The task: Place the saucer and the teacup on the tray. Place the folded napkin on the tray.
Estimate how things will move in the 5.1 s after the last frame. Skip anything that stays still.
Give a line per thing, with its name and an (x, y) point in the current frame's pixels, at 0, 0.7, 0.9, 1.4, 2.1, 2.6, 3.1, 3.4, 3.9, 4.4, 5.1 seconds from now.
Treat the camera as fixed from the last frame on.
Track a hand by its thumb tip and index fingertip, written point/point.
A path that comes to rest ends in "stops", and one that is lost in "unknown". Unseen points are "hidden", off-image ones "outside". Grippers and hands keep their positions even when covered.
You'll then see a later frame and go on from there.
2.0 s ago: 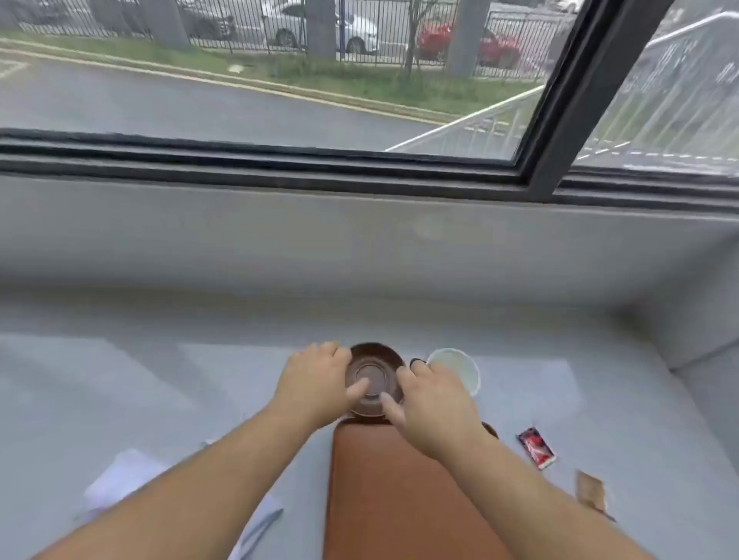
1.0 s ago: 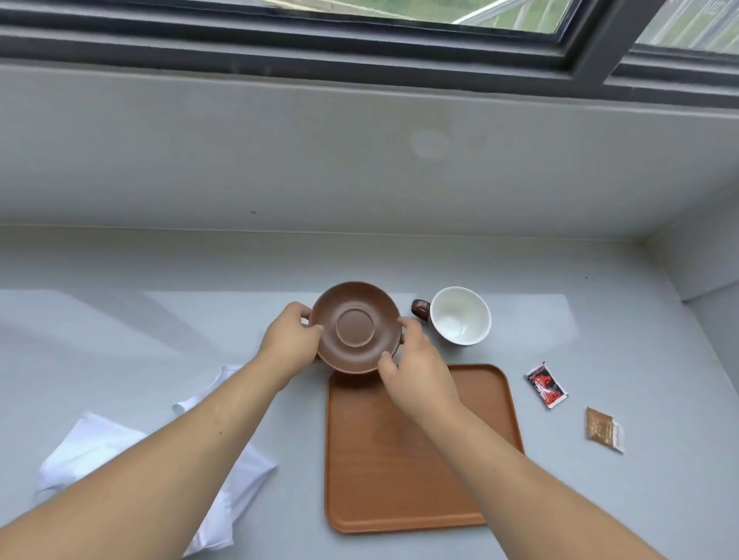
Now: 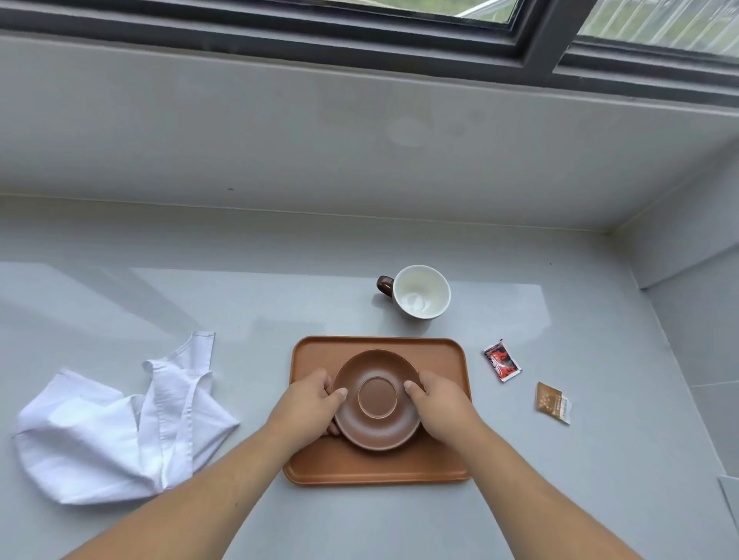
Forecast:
brown teacup with white inside: (420, 292) (420, 292) (420, 292) (420, 292) (390, 367) (380, 388) (382, 394) (383, 395) (377, 397) stops
white cloth napkin: (125, 433) (125, 433) (125, 433) (125, 433) (125, 433) (125, 433) (125, 433) (125, 433) (125, 433) (91, 447) (54, 387)
left hand: (342, 389)/(328, 399) (344, 390)/(330, 400) (344, 391)/(330, 399) (365, 287)/(358, 273) (346, 352)/(342, 372) (336, 378)/(332, 401) (341, 384)/(338, 405) (335, 387)/(329, 390) (182, 442)/(174, 424) (146, 407)/(170, 358) (55, 279)/(57, 271)
right hand: (409, 381)/(422, 399) (409, 381)/(425, 397) (408, 380)/(425, 396) (445, 299)/(452, 306) (414, 375)/(405, 359) (406, 393)/(402, 378) (412, 402)/(411, 388) (408, 392)/(418, 371) (250, 449)/(248, 442) (162, 417)/(166, 424) (141, 277)/(119, 274)

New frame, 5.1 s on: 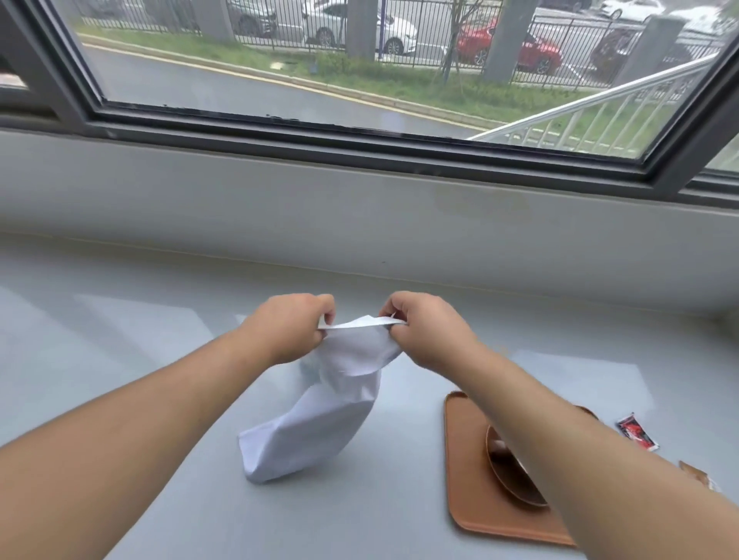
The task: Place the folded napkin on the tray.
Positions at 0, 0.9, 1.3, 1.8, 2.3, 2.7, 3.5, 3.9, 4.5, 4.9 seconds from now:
white cloth napkin: (329, 404) (325, 330) (344, 294) (356, 238) (345, 400) (345, 484) (339, 419) (344, 398) stops
left hand: (324, 324)/(325, 319) (256, 276)/(259, 280) (256, 250)/(255, 257) (238, 185)/(227, 190) (224, 432)/(222, 438) outside (255, 379)/(247, 389) (274, 346)/(263, 356) (277, 343)/(263, 352) (278, 344)/(263, 349)
right hand: (404, 328)/(386, 324) (419, 239)/(400, 242) (459, 200)/(441, 202) (520, 192)/(504, 187) (476, 460)/(458, 449) outside (438, 400)/(445, 410) (429, 356)/(436, 364) (435, 356)/(443, 364) (439, 360)/(447, 363)

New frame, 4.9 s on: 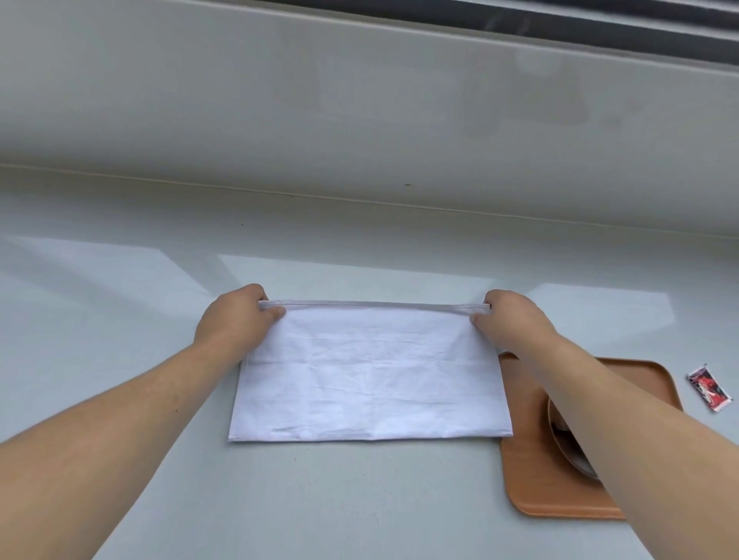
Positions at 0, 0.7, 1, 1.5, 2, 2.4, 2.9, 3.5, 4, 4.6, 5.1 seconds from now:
white cloth napkin: (372, 371) (376, 388) (371, 379) (375, 396) (375, 376) (372, 361) (373, 358) (361, 366) (307, 396) (338, 441) (358, 465)
left hand: (275, 304)/(257, 313) (288, 454)/(275, 401) (268, 464)/(266, 412) (241, 457)/(255, 432) (251, 357)/(233, 380) (256, 322)/(230, 349) (260, 319)/(248, 324) (233, 351)/(226, 352) (172, 463)/(180, 451) outside/(305, 557) (255, 503)/(282, 467)
right hand: (483, 314)/(496, 319) (473, 432)/(473, 404) (497, 435)/(485, 424) (510, 459)/(520, 469) (504, 370)/(508, 377) (494, 335)/(500, 346) (493, 341)/(495, 346) (413, 388)/(409, 373) (332, 455)/(322, 425) outside/(314, 498) (371, 539)/(362, 545)

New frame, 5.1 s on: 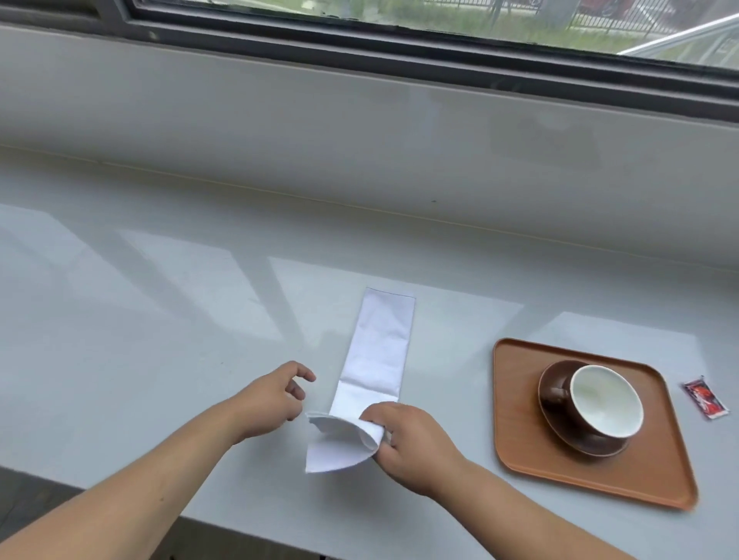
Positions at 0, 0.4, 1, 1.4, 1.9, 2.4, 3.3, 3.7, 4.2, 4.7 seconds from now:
white cloth napkin: (369, 381) (379, 340) (377, 340) (377, 340) (383, 335) (379, 357) (387, 334) (389, 337) (385, 342) (445, 334)
left hand: (289, 407)/(311, 386) (366, 349)/(361, 341) (365, 318)/(351, 322) (368, 314)/(355, 319) (349, 380)/(350, 368) (342, 389)/(354, 383) (370, 322)/(363, 327) (373, 323)/(363, 304) (364, 329)/(359, 321) (427, 337)/(428, 317)
right hand: (373, 436)/(366, 439) (401, 332)/(389, 328) (412, 306)/(418, 318) (419, 309)/(425, 318) (383, 405)/(388, 389) (393, 398)/(396, 394) (414, 326)/(421, 337) (413, 329)/(425, 333) (415, 336)/(419, 341) (457, 326)/(459, 332)

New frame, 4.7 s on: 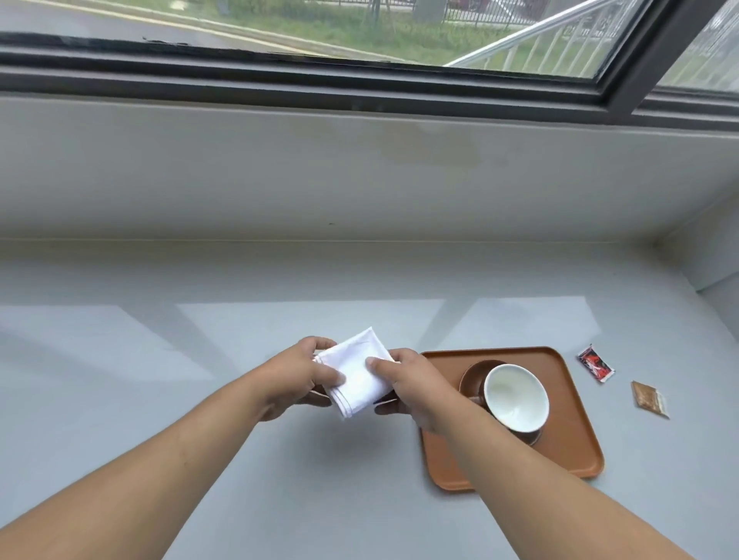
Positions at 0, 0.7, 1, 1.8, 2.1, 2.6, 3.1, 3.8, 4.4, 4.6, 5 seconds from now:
white cloth napkin: (357, 372) (429, 418) (439, 433) (457, 441) (454, 445) (456, 449) (454, 448) (456, 447) (455, 448) (453, 457) (452, 445)
left hand: (338, 382)/(338, 357) (432, 435)/(417, 430) (443, 450)/(428, 445) (456, 451)/(427, 450) (453, 455)/(418, 454) (457, 476)/(415, 467) (456, 473)/(416, 464) (456, 472)/(417, 465) (459, 474)/(419, 447) (458, 474)/(421, 405) (457, 482)/(446, 423)
right hand: (367, 361)/(372, 364) (443, 380)/(429, 379) (453, 390)/(449, 392) (456, 404)/(460, 400) (448, 410)/(469, 403) (448, 415)/(464, 404) (429, 420)/(459, 406) (432, 416)/(461, 401) (432, 416)/(464, 406) (446, 412)/(443, 398) (478, 494)/(468, 443)

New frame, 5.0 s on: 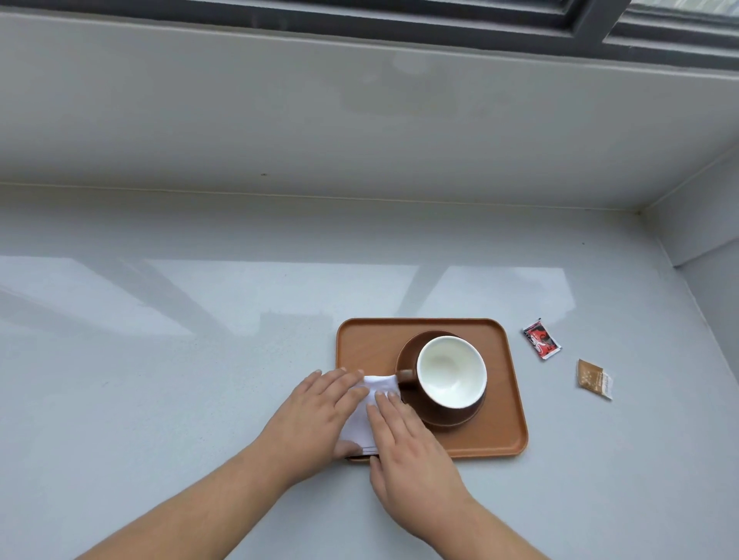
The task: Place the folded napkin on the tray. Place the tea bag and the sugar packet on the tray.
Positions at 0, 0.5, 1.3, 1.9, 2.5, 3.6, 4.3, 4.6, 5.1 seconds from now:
red and black packet: (542, 339) (542, 339) (542, 339) (542, 339) (542, 339) (542, 339) (525, 313) (476, 320) (471, 328)
tan and white packet: (595, 379) (595, 379) (595, 379) (595, 379) (595, 379) (603, 374) (587, 348) (519, 311) (497, 332)
left hand: (359, 454)/(360, 393) (361, 441)/(366, 377) (360, 442)/(366, 378) (354, 435)/(352, 379) (361, 441)/(351, 383) (551, 343)/(519, 316) (527, 306)/(519, 309) (477, 314)/(476, 308) (468, 331)/(456, 315)
right hand: (379, 467)/(377, 415) (359, 454)/(375, 396) (341, 463)/(372, 395) (353, 481)/(379, 411) (355, 489)/(370, 418) (596, 365)/(623, 372) (585, 355)/(593, 343) (522, 320)/(524, 310) (499, 330)/(514, 328)

